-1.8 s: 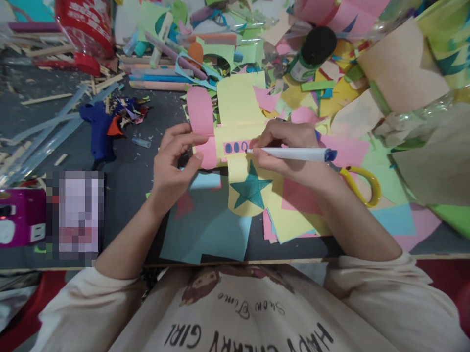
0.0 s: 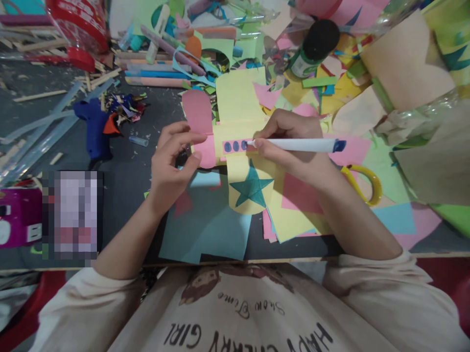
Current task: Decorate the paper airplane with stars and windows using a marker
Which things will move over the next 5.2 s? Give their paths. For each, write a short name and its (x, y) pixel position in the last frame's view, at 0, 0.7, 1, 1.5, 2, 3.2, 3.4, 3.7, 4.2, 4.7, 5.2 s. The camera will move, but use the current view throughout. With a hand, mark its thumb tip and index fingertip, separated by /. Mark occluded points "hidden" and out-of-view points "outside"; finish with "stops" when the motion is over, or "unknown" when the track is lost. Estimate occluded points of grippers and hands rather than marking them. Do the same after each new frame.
white marker with blue end: (297, 145) (325, 124) (316, 134) (294, 145) (295, 148) (300, 147) (306, 140) (296, 144) (299, 143) (301, 141) (304, 141)
right hand: (244, 147)/(267, 152) (262, 125)/(278, 136) (257, 141)/(273, 139) (244, 145)/(264, 149) (249, 154)/(267, 159) (252, 152)/(271, 156) (250, 147)/(270, 151) (250, 146)/(265, 152) (248, 144)/(267, 149) (250, 145)/(271, 150) (252, 148)/(269, 150)

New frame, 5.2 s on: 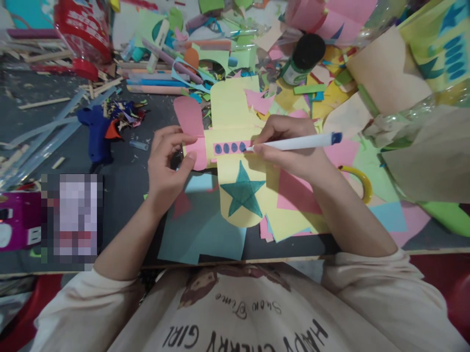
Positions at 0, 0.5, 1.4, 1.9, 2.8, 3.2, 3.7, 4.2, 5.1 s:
white marker with blue end: (294, 144) (303, 150) (296, 151) (304, 148) (306, 143) (296, 148) (297, 146) (302, 145) (318, 134)
right hand: (246, 151)/(263, 152) (253, 148)/(269, 151) (254, 154)/(263, 159) (257, 146)/(271, 153) (254, 147)/(271, 152) (252, 151)/(265, 156) (254, 146)/(269, 152) (256, 149)/(271, 151) (260, 141)/(279, 142)

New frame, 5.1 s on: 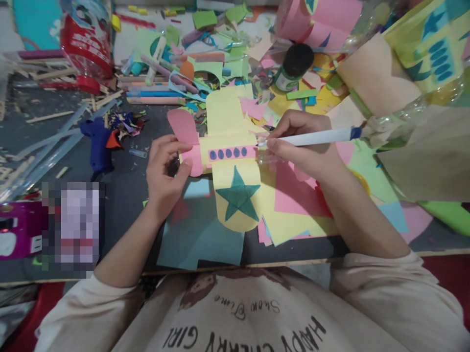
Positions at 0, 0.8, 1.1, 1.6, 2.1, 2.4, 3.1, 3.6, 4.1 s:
white marker with blue end: (308, 139) (295, 152) (305, 143) (300, 149) (302, 144) (297, 149) (298, 150) (300, 146) (297, 150)
right hand: (254, 147)/(272, 148) (253, 157)/(265, 160) (259, 153)/(273, 154) (254, 153)/(273, 155) (253, 151)/(272, 153) (253, 155)/(268, 157) (253, 156)/(269, 159) (252, 151)/(271, 153) (257, 157)/(269, 160)

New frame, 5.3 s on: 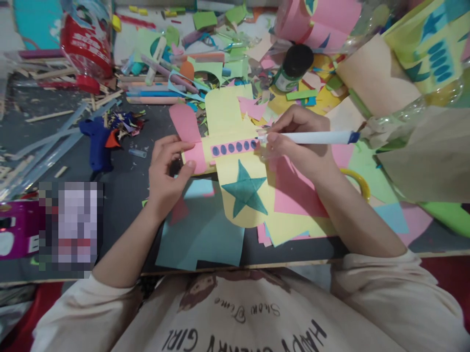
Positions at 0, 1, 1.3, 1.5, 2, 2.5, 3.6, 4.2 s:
white marker with blue end: (308, 138) (298, 130) (299, 131) (277, 146) (248, 186) (262, 178) (265, 202) (283, 184)
paper and plastic bottle airplane: (230, 149) (226, 130) (222, 99) (210, 120) (230, 117) (229, 111) (227, 136) (228, 137)
left hand: (194, 159)/(195, 148) (164, 151)/(164, 133) (198, 166)/(202, 159) (218, 183)/(224, 159) (166, 169)/(195, 140) (185, 151)/(173, 130) (215, 176)/(221, 164) (220, 189)/(220, 169)
right hand: (259, 134)/(274, 139) (262, 149)/(263, 114) (254, 137)/(264, 111) (241, 152)/(245, 120) (222, 194)/(207, 156) (238, 175)/(218, 162) (242, 205)/(225, 202) (258, 181)/(262, 182)

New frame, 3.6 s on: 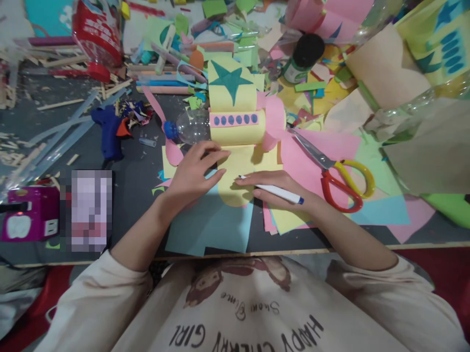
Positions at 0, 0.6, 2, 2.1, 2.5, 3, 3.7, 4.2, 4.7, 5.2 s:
white marker with blue end: (273, 190) (291, 173) (247, 172) (247, 172) (253, 172) (267, 166) (277, 163) (292, 175) (286, 176) (284, 178)
paper and plastic bottle airplane: (235, 126) (235, 129) (235, 139) (236, 139) (235, 138) (236, 139) (236, 138) stops
left hand: (223, 167)/(228, 155) (226, 180)/(226, 161) (227, 185)/(224, 161) stops
right hand: (251, 193)/(233, 190) (267, 169)/(270, 172) (227, 172)/(232, 177) (228, 172)/(232, 178) (233, 171)/(238, 177) (250, 166)/(258, 174) (262, 164)/(278, 170) (277, 163)/(270, 174) (264, 169)/(269, 175) (265, 173)/(270, 183)

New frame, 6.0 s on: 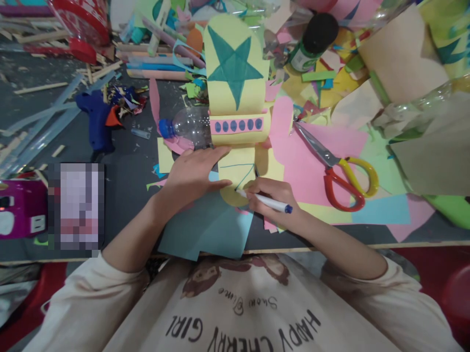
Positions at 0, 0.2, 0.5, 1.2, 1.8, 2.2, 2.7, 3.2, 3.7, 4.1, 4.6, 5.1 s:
white marker with blue end: (265, 200) (262, 205) (258, 209) (270, 171) (265, 164) (262, 168) (261, 178) (260, 191) (258, 200) (266, 164) (265, 163) (271, 172)
left hand: (225, 179)/(227, 151) (225, 178)/(228, 151) (225, 179)/(228, 151) (228, 180)/(227, 147) (226, 178)/(228, 146) (226, 179)/(228, 147) (224, 176)/(227, 147) (222, 169)/(225, 148) stops
right hand: (245, 197)/(251, 207) (243, 203)/(245, 210) (240, 206)/(241, 213) (256, 176)/(246, 168) (252, 166)/(246, 159) (250, 170)/(243, 165) (249, 178)/(242, 177) (247, 192)/(242, 195) (246, 199)/(243, 206) (256, 166)/(249, 160) (254, 165)/(247, 160) (260, 170)/(252, 174)

